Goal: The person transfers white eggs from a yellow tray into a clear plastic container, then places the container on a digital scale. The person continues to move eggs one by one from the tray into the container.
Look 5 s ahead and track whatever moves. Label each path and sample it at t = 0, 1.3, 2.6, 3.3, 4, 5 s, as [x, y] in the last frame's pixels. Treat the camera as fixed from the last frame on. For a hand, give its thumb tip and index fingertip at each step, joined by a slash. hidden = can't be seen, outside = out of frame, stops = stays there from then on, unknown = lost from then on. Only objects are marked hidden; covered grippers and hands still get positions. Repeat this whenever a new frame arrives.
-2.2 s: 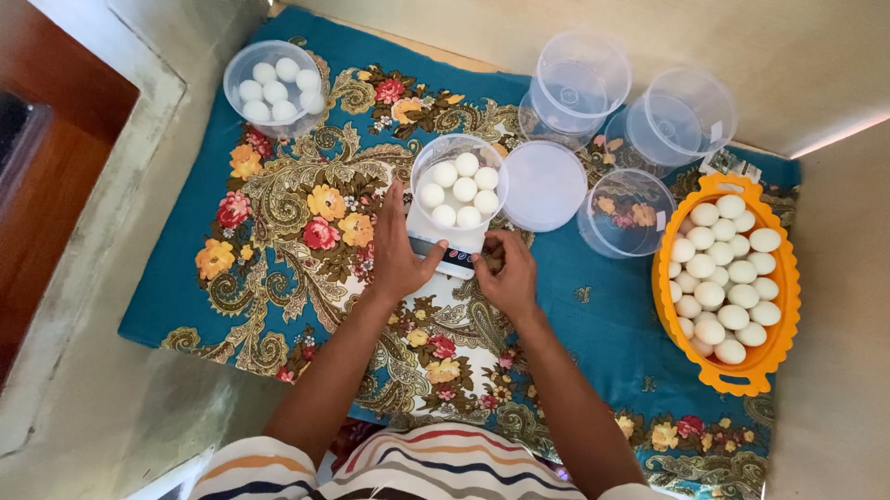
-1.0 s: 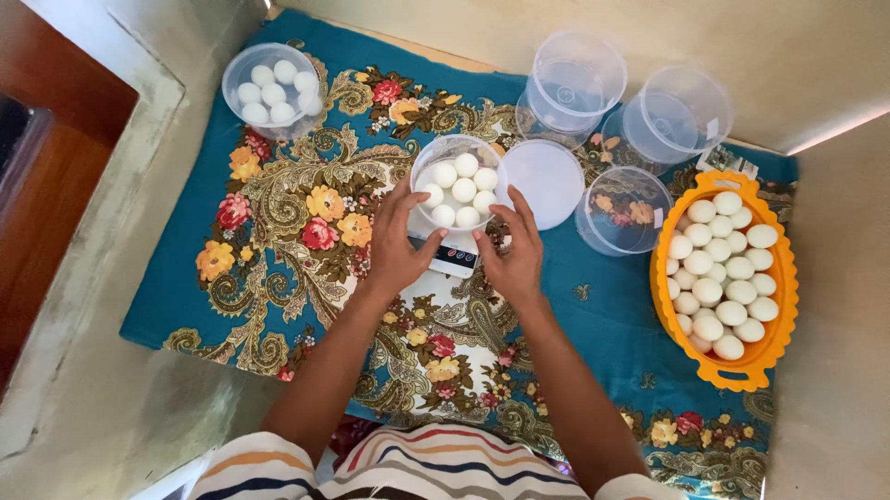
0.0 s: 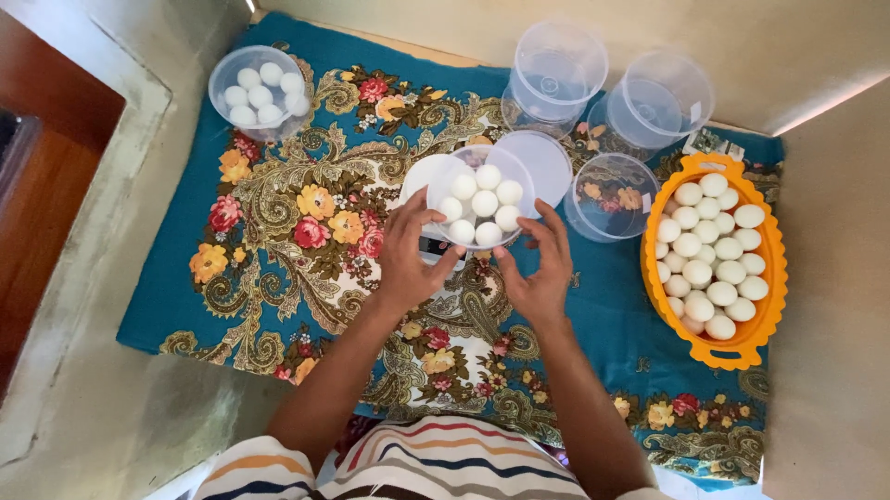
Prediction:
clear plastic container of eggs: [480, 197] [531, 265] [525, 275] stops
left hand: [460, 244]/[441, 220] [507, 302]/[494, 276] [502, 313]/[494, 286] [503, 312]/[495, 285] [483, 290]/[473, 258] [504, 221]/[499, 180]
right hand: [498, 243]/[518, 220] [549, 306]/[570, 281] [548, 311]/[562, 291] [547, 311]/[561, 291] [545, 311]/[569, 286] [554, 239]/[584, 202]

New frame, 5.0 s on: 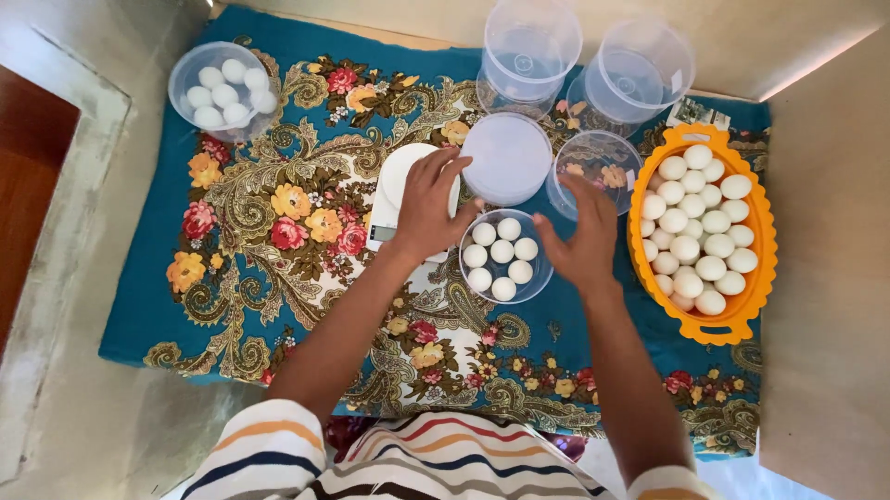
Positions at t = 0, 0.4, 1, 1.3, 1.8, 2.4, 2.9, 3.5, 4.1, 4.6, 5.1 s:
round translucent plastic lid: [506, 157] [505, 154] [503, 152] [503, 149] [501, 148] [507, 169] [509, 237] [505, 255] stops
left hand: [480, 201]/[472, 158] [492, 196]/[477, 134] [490, 191]/[478, 135] [490, 188]/[475, 134] [487, 190]/[475, 135] [492, 219]/[478, 154] [491, 282]/[481, 215] [488, 297]/[480, 235] [486, 296]/[479, 237] [490, 297]/[479, 231] [497, 207]/[497, 195]
right hand: [531, 216]/[559, 176] [520, 188]/[535, 137] [515, 190]/[531, 141] [516, 186]/[530, 142] [517, 191]/[527, 148] [521, 216]/[543, 172] [541, 242]/[556, 224] [538, 264]/[550, 247] [537, 265]/[546, 249] [537, 267]/[550, 246] [525, 219]/[533, 201]

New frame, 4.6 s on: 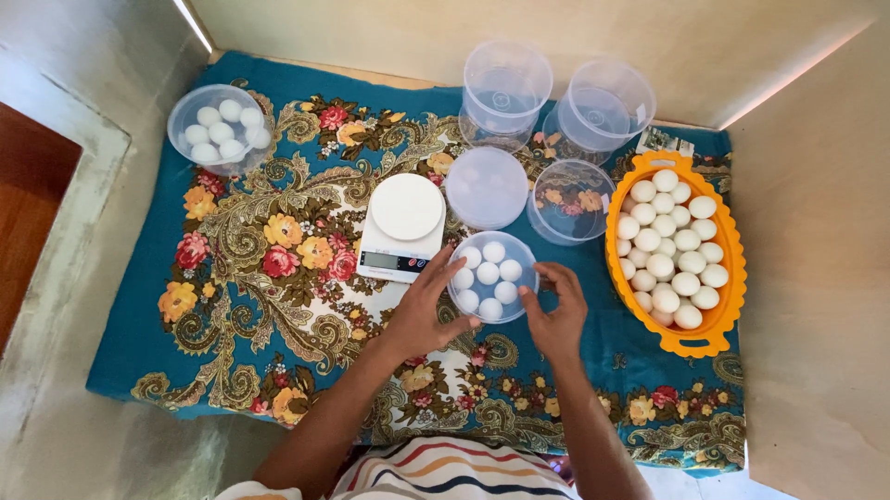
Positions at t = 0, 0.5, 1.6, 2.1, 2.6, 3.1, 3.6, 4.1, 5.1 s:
left hand: [481, 316]/[468, 254] [484, 231]/[483, 220] [482, 233]/[485, 231] [518, 242]/[521, 235] [518, 245]/[522, 238] [505, 238]/[500, 235] [512, 244]/[517, 244] [515, 246]/[516, 246] [495, 246]/[499, 240]
right hand: [525, 286]/[536, 266] [511, 241]/[518, 224] [513, 238]/[509, 231] [533, 255]/[531, 251] [539, 254]/[531, 262] [535, 265]/[532, 260] [533, 262]/[528, 258] stops

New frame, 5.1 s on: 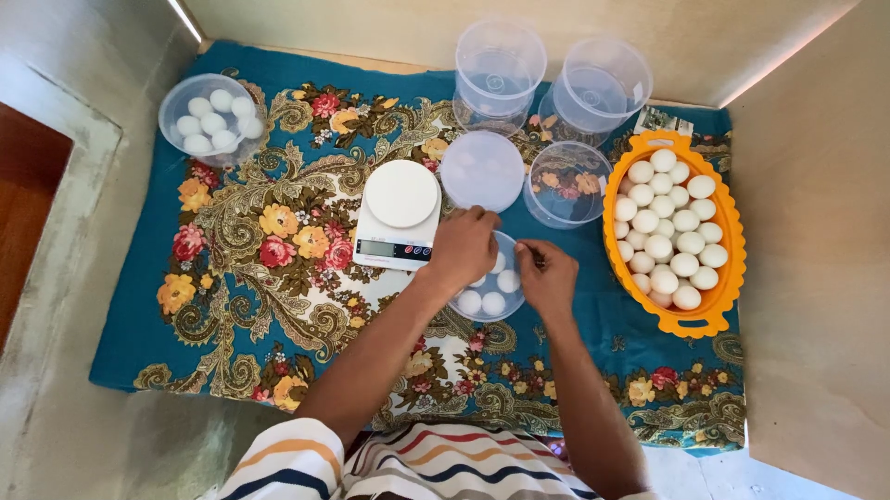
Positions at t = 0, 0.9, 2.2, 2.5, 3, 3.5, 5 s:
left hand: [490, 232]/[494, 227] [499, 240]/[501, 237] [495, 241]/[498, 237] [495, 243]/[497, 239] [494, 243]/[494, 238] [480, 243]/[475, 240] [452, 256]/[455, 249]
right hand: [523, 245]/[516, 244] [524, 256]/[521, 251] [517, 256]/[508, 245] [517, 255]/[510, 245] [521, 267]/[518, 258] [514, 261]/[511, 254] [515, 257]/[504, 246]

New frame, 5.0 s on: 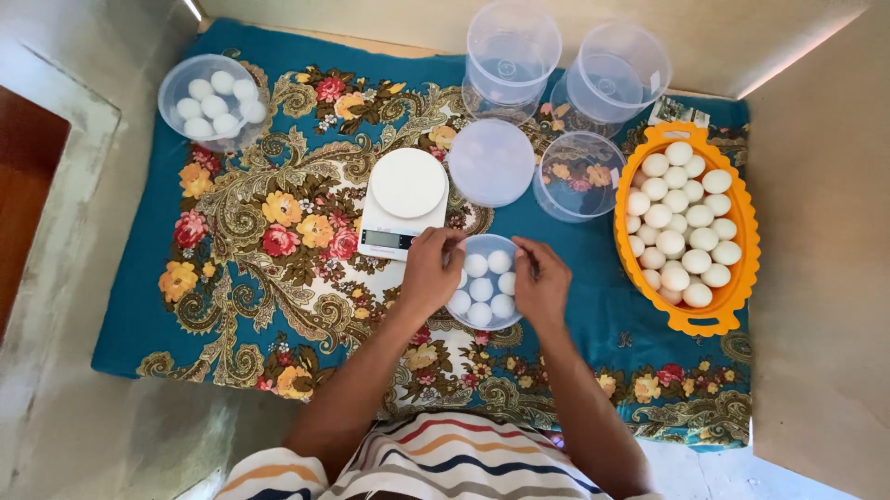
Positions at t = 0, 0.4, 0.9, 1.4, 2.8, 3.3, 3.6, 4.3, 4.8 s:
clear plastic container of eggs: [485, 282] [484, 280] [497, 273] [498, 271] [504, 263] [505, 264] [502, 262] stops
round translucent plastic lid: [485, 281] [484, 279] [497, 272] [498, 270] [504, 262] [505, 263] [502, 261] stops
left hand: [459, 249]/[463, 241] [455, 244]/[462, 240] [479, 227]/[485, 221] [476, 238]/[480, 225] [482, 224]/[489, 214] [480, 223]/[491, 212] [479, 223]/[489, 213] [478, 225]/[486, 212] [473, 253]/[469, 223]
right hand: [524, 251]/[513, 240] [524, 250]/[511, 240] [536, 251]/[527, 233] [533, 242]/[526, 232] [542, 239]/[533, 224] [541, 240]/[529, 220] [538, 239]/[522, 213] [508, 243]/[517, 216] [509, 243]/[517, 215]

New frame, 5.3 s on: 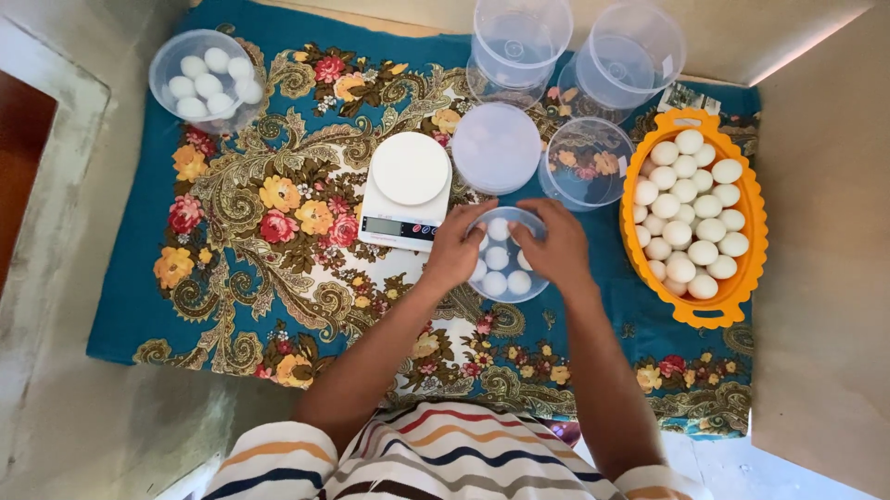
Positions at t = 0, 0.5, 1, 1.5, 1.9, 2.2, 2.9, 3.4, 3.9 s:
left hand: [482, 227]/[496, 205] [485, 218]/[498, 205] [482, 207]/[487, 192] [474, 224]/[478, 215] [472, 217]/[480, 211] [471, 216]/[480, 211] [477, 214]/[481, 207] [479, 215]/[489, 210] [479, 207]/[491, 207]
right hand: [513, 226]/[520, 207] [519, 211]/[514, 208] [527, 217]/[524, 211] [509, 209]/[504, 199] [507, 208]/[500, 202] [507, 209]/[501, 203] [513, 206]/[504, 202] [514, 215]/[505, 209] [509, 208]/[505, 209]

